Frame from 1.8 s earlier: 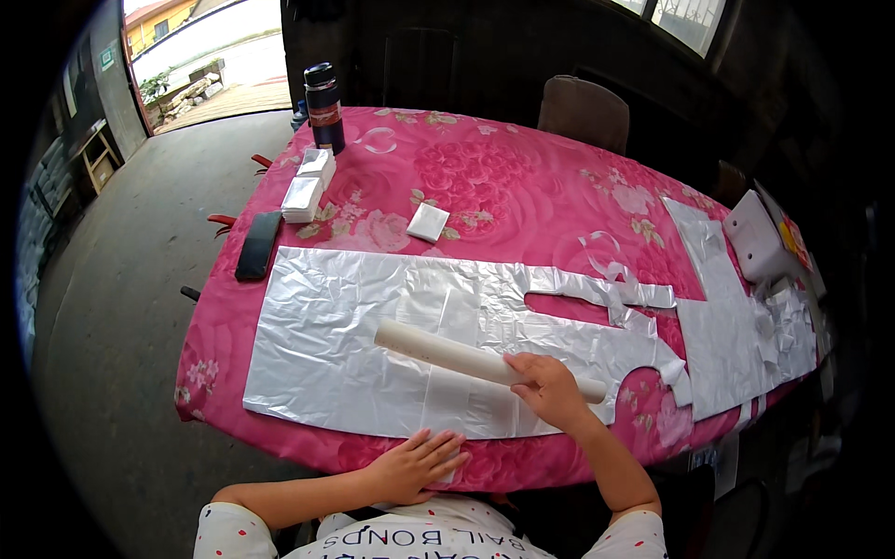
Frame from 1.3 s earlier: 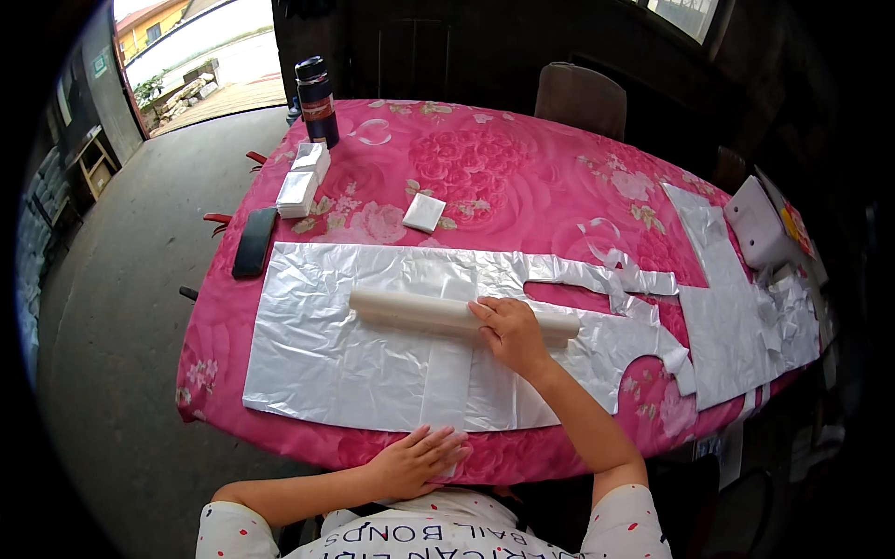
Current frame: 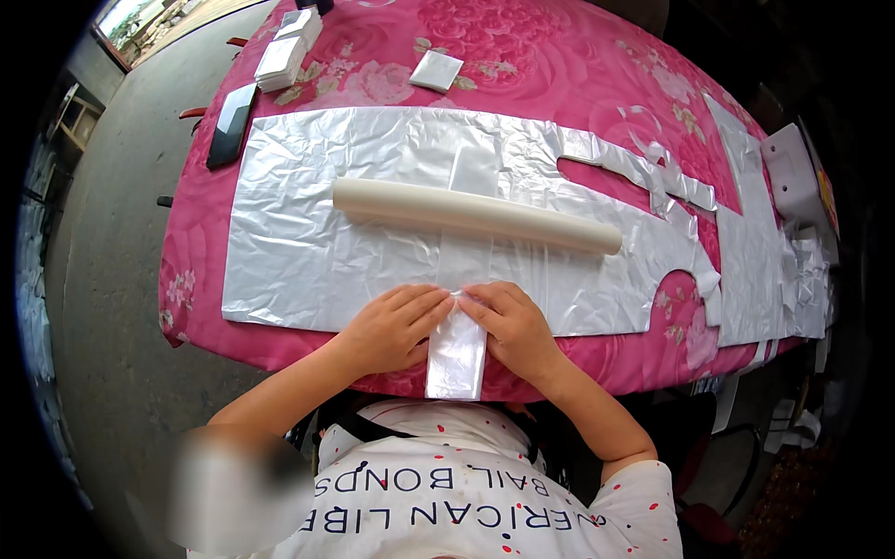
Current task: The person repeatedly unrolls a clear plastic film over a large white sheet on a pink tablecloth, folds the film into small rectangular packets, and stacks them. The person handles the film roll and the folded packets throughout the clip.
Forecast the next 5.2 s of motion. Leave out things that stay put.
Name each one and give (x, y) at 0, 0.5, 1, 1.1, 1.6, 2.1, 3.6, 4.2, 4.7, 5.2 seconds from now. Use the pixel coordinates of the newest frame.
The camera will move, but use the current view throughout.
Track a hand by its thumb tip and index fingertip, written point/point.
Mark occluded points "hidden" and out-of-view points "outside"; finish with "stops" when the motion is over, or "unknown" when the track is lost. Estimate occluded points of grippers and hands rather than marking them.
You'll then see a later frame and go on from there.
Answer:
white plastic tube roller: (478, 212) (478, 212) (478, 212) (480, 216) (508, 181) stops
thin translucent plastic apron: (463, 279) (470, 229) (472, 229) (470, 228) (473, 235) (461, 291) (464, 259) (462, 258) (444, 263) (360, 370)
left hand: (422, 338)/(453, 302) (448, 282)/(444, 240) (473, 331)/(468, 266) (468, 318)/(467, 260) (453, 292)/(469, 253) (448, 354)/(462, 319) (489, 313)/(462, 227) (453, 282)/(422, 233) (392, 402)/(405, 384) (363, 405)/(364, 406)
right hand: (484, 322)/(464, 301) (479, 266)/(481, 278) (495, 279)/(504, 245) (511, 264)/(516, 227) (506, 272)/(480, 245) (487, 319)/(468, 308) (475, 274)/(486, 283) (490, 290)/(490, 287) (407, 278)/(406, 235) (365, 402)/(353, 386)

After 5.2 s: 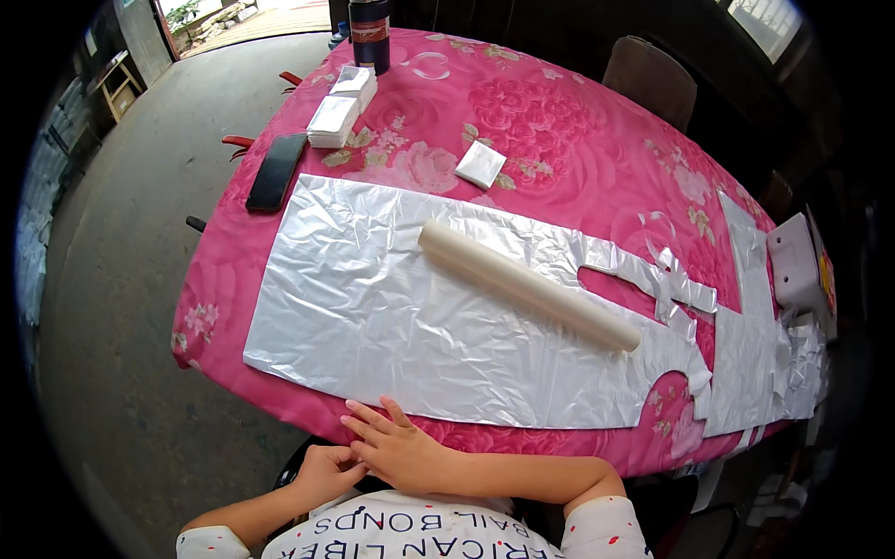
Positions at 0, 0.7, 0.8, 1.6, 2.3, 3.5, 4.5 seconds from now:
white plastic tube roller: (531, 289) (531, 289) (531, 289) (526, 284) (503, 377) (534, 370) (541, 374)
thin translucent plastic apron: (372, 436) (493, 172) stops
thin translucent plastic apron: (434, 307) (434, 307) (434, 307) (434, 307) (434, 307) (472, 335) (455, 310)
left hand: (365, 464)/(365, 464) (382, 451)/(391, 439) (381, 450)/(390, 437) (352, 377)/(361, 360) (495, 423)/(519, 359) (431, 347)/(432, 340) (525, 361)/(536, 319)
right hand: (370, 463)/(360, 447) (496, 170)/(513, 176) (495, 171)/(516, 175) (493, 272)/(512, 233) (599, 366)/(611, 335) (497, 463)/(526, 452) (526, 445)/(542, 454)

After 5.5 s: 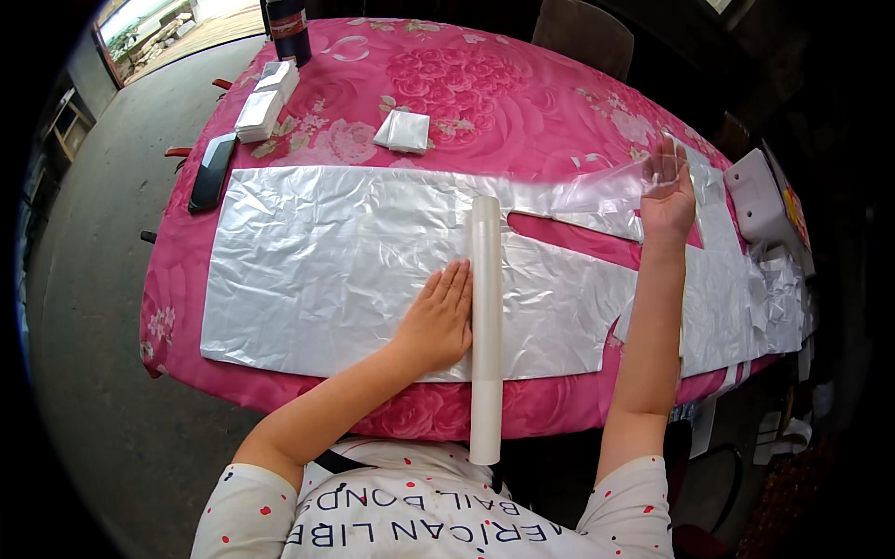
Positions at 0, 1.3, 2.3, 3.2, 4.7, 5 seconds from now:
white plastic tube roller: (487, 328) (480, 328) (261, 301) (257, 304) (324, 385) (339, 393)
thin translucent plastic apron: (399, 268) (391, 275) (275, 269) (292, 243) (345, 355) (444, 281)
left hand: (466, 320)/(467, 274) (456, 199)/(461, 209) (243, 403)/(230, 374) (275, 444)/(320, 419) (297, 441)/(337, 447) (305, 462)/(322, 455)
right hand: (680, 162)/(670, 143) (489, 358)/(479, 322) (242, 309)/(228, 283) (244, 299)/(251, 259) (387, 267)/(391, 270) (509, 195)/(507, 200)

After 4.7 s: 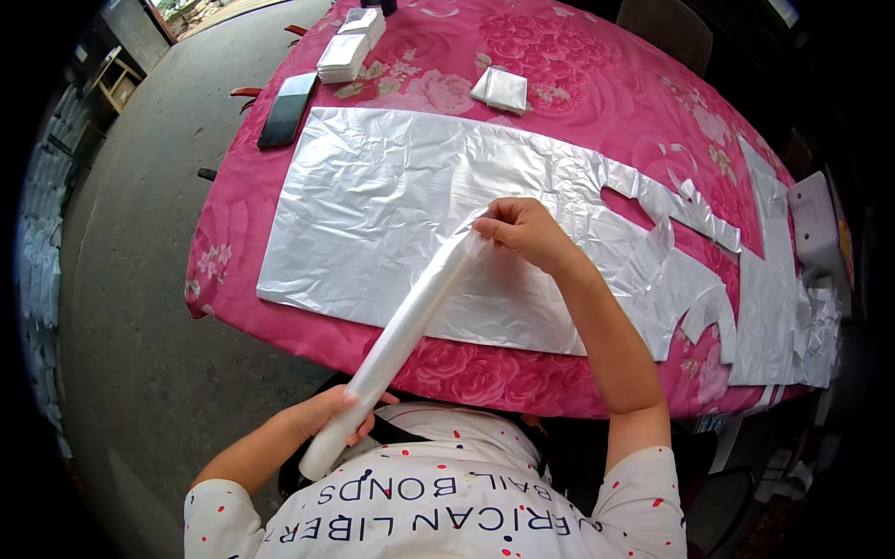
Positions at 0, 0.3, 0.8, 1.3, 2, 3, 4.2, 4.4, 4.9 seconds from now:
white plastic tube roller: (399, 340) (411, 349) (453, 351) (497, 279) (497, 279) (502, 320) (526, 190) stops
thin translucent plastic apron: (418, 310) (521, 247) (509, 263) (499, 255) (488, 265) (491, 280) (493, 301) (502, 281) (498, 254)
left hand: (355, 397)/(391, 407) (357, 420)/(372, 414) (402, 381)/(403, 342) (460, 394)/(488, 341) (465, 408)/(490, 348) (467, 394)/(502, 375) (463, 367)/(484, 313) (476, 320)/(480, 280) (490, 338)/(495, 282)
right hand: (478, 223)/(479, 227) (600, 169)/(597, 174) (572, 168)/(570, 172) (521, 245)/(499, 221) (522, 468)/(485, 427) (536, 335)/(528, 299) (510, 334)/(500, 315) (514, 306)/(512, 298) (511, 289)/(519, 284)

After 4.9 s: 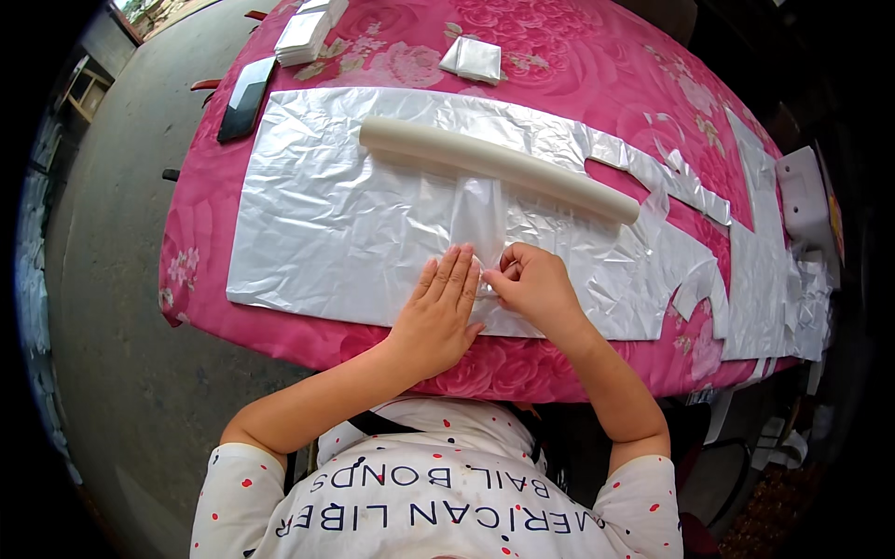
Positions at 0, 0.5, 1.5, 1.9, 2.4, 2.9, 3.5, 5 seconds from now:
white plastic tube roller: (503, 164) (503, 164) (503, 164) (503, 164) (503, 164) (503, 164) (503, 164) (522, 176)
thin translucent plastic apron: (475, 235) (479, 242) (466, 251) (467, 254) (469, 252) (358, 358) (449, 80) (483, 57)
left hand: (473, 324)/(474, 265) (454, 290)/(473, 256) (437, 263)/(418, 213) (494, 294)/(475, 222) (437, 321)/(435, 268) (355, 392)/(361, 386) (345, 350)/(342, 326) (406, 373)/(414, 347)
right hand: (491, 271)/(500, 265) (505, 270)/(484, 242) (485, 258)/(493, 271) (487, 267)/(497, 271) (475, 271)/(481, 240) (326, 393)/(309, 343) (472, 85)/(470, 86) (602, 178)/(616, 149)

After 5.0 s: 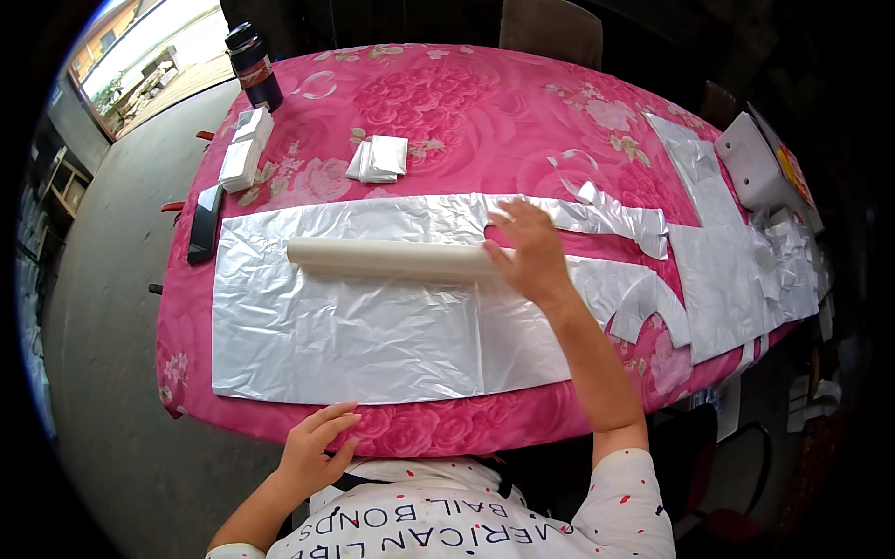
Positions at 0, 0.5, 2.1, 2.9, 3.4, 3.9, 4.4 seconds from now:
white plastic tube roller: (427, 260) (402, 344) (486, 332) (474, 333) (485, 340) stops
thin translucent plastic apron: (427, 300) (427, 300) (492, 304) (392, 308) (389, 301) (390, 295) (404, 292)
left hand: (357, 440)/(358, 418) (418, 404)/(399, 336) (498, 388)/(498, 331) (251, 324)/(253, 309) (462, 334)/(461, 290) stops
right hand: (510, 239)/(517, 208) (467, 377)/(464, 338) (661, 304)/(667, 304) (472, 444)/(507, 424) (478, 449)/(503, 443) (483, 221)/(470, 240) (673, 184)/(667, 174)

